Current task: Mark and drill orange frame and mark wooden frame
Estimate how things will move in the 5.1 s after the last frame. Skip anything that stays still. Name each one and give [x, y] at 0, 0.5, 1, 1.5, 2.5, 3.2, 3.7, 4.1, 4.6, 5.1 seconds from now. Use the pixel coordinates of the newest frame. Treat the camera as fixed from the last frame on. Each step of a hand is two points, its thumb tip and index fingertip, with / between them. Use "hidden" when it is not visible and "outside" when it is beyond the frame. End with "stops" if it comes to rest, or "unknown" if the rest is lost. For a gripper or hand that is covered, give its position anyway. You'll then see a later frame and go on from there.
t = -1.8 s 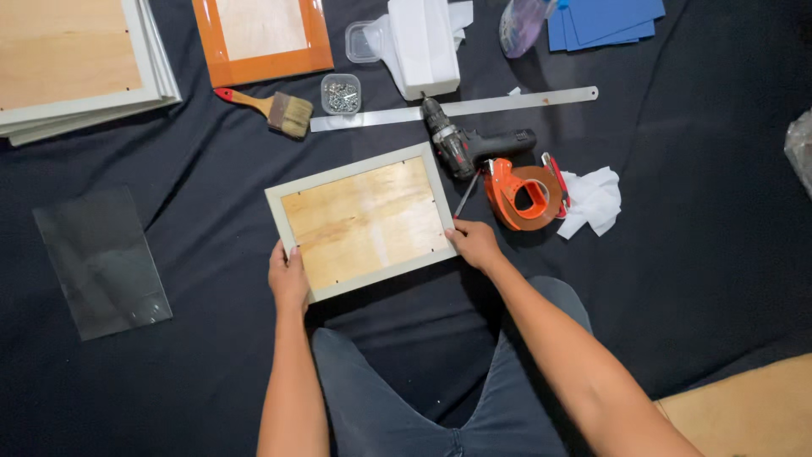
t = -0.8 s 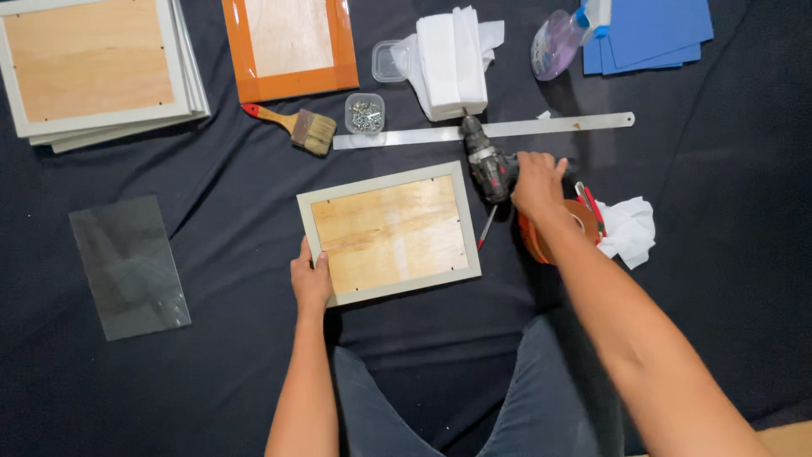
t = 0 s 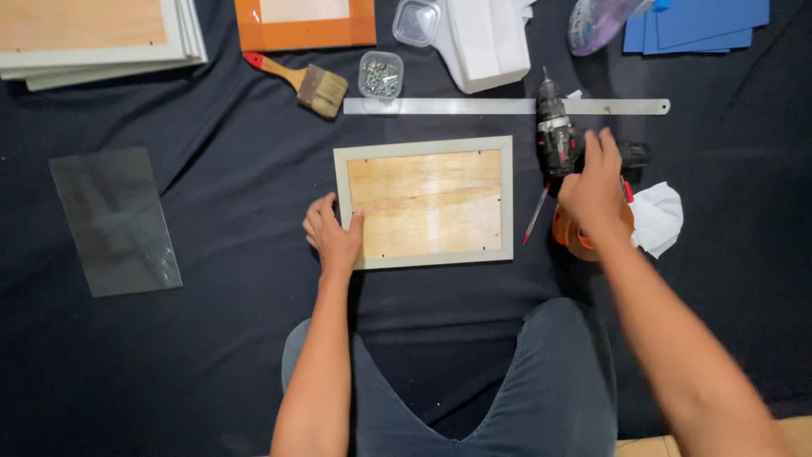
red utility knife: [627, 190] [627, 190] [627, 190] [627, 190] [652, 179] [368, 208] [357, 202] [355, 198] [370, 193] [400, 182]
left hand: [357, 216]/[331, 197] [345, 219]/[295, 199] [345, 219]/[292, 198] [345, 220]/[293, 200] [342, 221]/[291, 202] [352, 226]/[289, 200] [350, 226]/[290, 199] [356, 228]/[300, 190] [371, 245]/[337, 175] [373, 245]/[348, 166]
right hand: [574, 182]/[582, 141] [451, 258]/[496, 217] [452, 260]/[487, 218] [456, 258]/[490, 217] [660, 174]/[667, 172] [360, 185]/[370, 189] [353, 179]/[362, 184] [346, 175]/[356, 184] [366, 168]/[360, 178] [374, 184]/[394, 172]

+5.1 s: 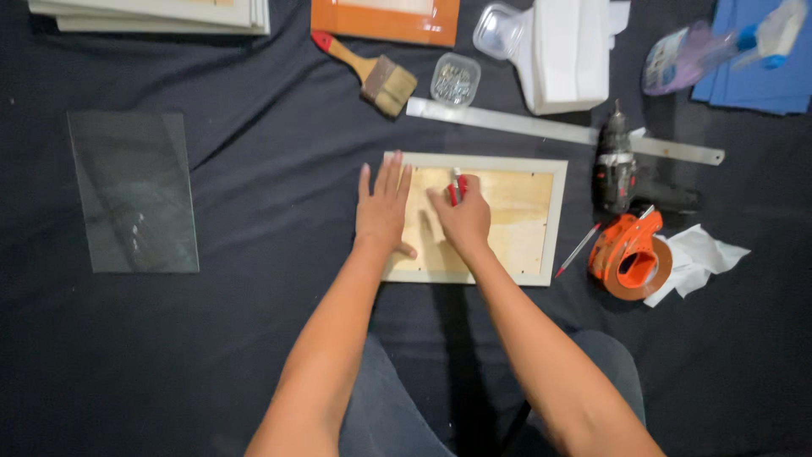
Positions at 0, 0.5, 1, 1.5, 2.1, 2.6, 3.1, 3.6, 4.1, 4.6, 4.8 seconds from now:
red utility knife: [457, 189] [423, 158] [446, 157] [549, 198] [538, 203] [541, 172] [536, 169] [544, 167] [441, 234] [418, 227] [419, 228]
left hand: [415, 251]/[403, 165] [413, 253]/[404, 164] [415, 253]/[405, 165] [498, 247]/[510, 180] [498, 247]/[512, 182] [497, 248]/[511, 183] [496, 249]/[509, 184] [492, 251]/[496, 186] [410, 263]/[381, 205] [406, 252]/[384, 201] [405, 251]/[385, 202]
right hand: [432, 188]/[451, 178] [416, 168]/[428, 154] [431, 168]/[448, 143] [538, 199]/[551, 187] [534, 185]/[536, 179] [539, 182]/[536, 156] [532, 179]/[536, 155] [538, 183]/[547, 151] [435, 240]/[437, 217] [415, 237]/[413, 218] [413, 235]/[412, 217]

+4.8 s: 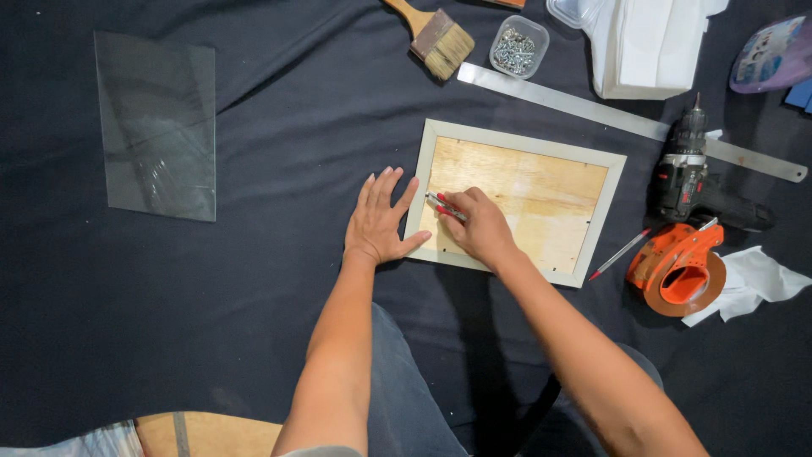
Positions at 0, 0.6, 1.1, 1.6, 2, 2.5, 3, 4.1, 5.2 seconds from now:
red utility knife: [450, 211] [446, 209] [437, 226] [483, 230] [491, 228] [483, 228] [474, 236] [478, 252] [574, 267]
left hand: [431, 234]/[418, 178] [430, 232]/[416, 176] [426, 234]/[417, 178] [432, 234]/[415, 176] [434, 237]/[416, 176] [434, 259]/[440, 222] [431, 259]/[438, 223] [439, 263]/[442, 223] [530, 250]/[537, 238]
right hand: [442, 218]/[444, 198] [433, 215]/[429, 204] [426, 221]/[425, 200] [474, 226]/[482, 226] [459, 239]/[468, 228] [456, 239]/[458, 227] [454, 241]/[463, 241] [469, 270]/[478, 244] [567, 269]/[572, 258]

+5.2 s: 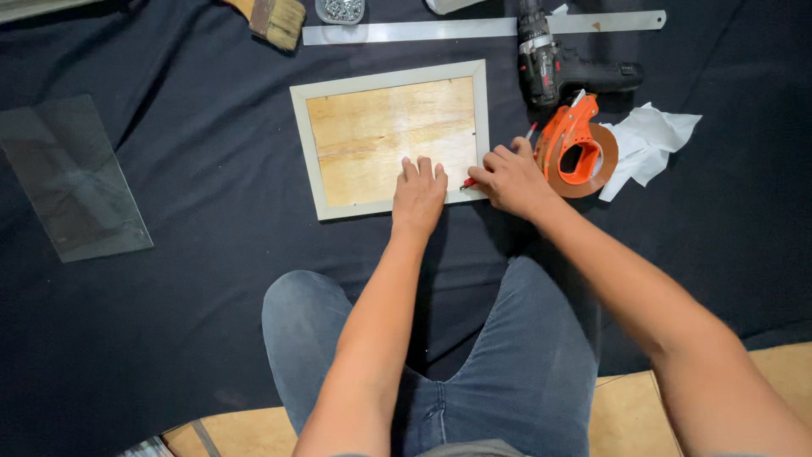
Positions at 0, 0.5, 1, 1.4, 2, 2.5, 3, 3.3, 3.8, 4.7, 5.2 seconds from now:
red utility knife: [477, 180] [463, 201] [463, 194] [465, 194] [437, 167] [443, 148] [484, 141] [481, 143] [484, 147] [492, 211] [484, 205]
left hand: [434, 179]/[438, 166] [436, 180]/[439, 164] [442, 196]/[438, 163] [352, 164]/[264, 145] [410, 213]/[384, 125] [411, 211]/[383, 124] [411, 210]/[384, 124] [411, 210]/[384, 125] [411, 192]/[378, 123] [326, 175]/[288, 150] [322, 175]/[285, 150]
right hand: [472, 184]/[473, 173] [465, 207]/[462, 187] [465, 204]/[463, 192] [474, 168]/[471, 170] [457, 148]/[452, 157] [467, 139]/[452, 140] [470, 138]/[490, 130] [475, 150]/[490, 128] [481, 150]/[492, 125] [478, 203]/[497, 192] [472, 207]/[496, 193]

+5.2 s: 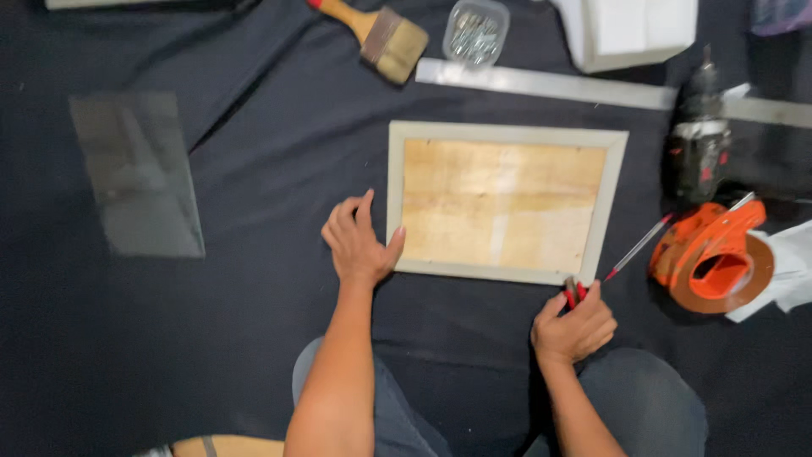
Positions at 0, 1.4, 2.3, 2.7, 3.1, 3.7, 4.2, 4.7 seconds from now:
red utility knife: [576, 296] [620, 253] stops
left hand: [402, 229]/[368, 195] [403, 179]/[389, 182] [398, 171]/[405, 171] [395, 164]/[405, 170] [399, 165]/[408, 181] [399, 163]/[409, 168] [404, 165]/[397, 180] [401, 164]/[393, 179]
right hand: [562, 296]/[594, 287] [577, 239]/[597, 224] [567, 233]/[589, 221] [568, 234]/[590, 222] [455, 185]/[459, 150] [412, 164]/[429, 140] [411, 146]/[421, 143] [420, 153]/[423, 121]

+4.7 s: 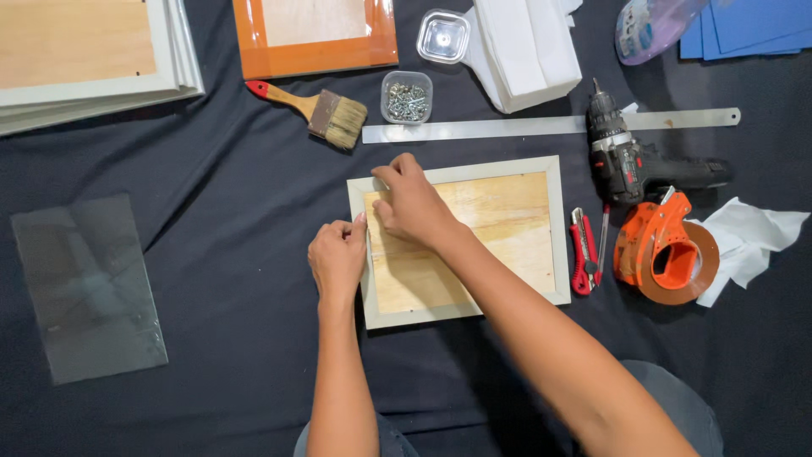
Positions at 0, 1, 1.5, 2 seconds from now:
plywood backing board: [461, 242] [458, 247] [464, 252] [449, 226]
left hand: [363, 218]/[358, 235] [362, 216]/[354, 232] [340, 207]/[358, 224] [339, 232]/[352, 227]
right hand: [378, 204]/[375, 175] [388, 191]/[403, 203] [384, 187]/[395, 193] [545, 177]/[580, 135]

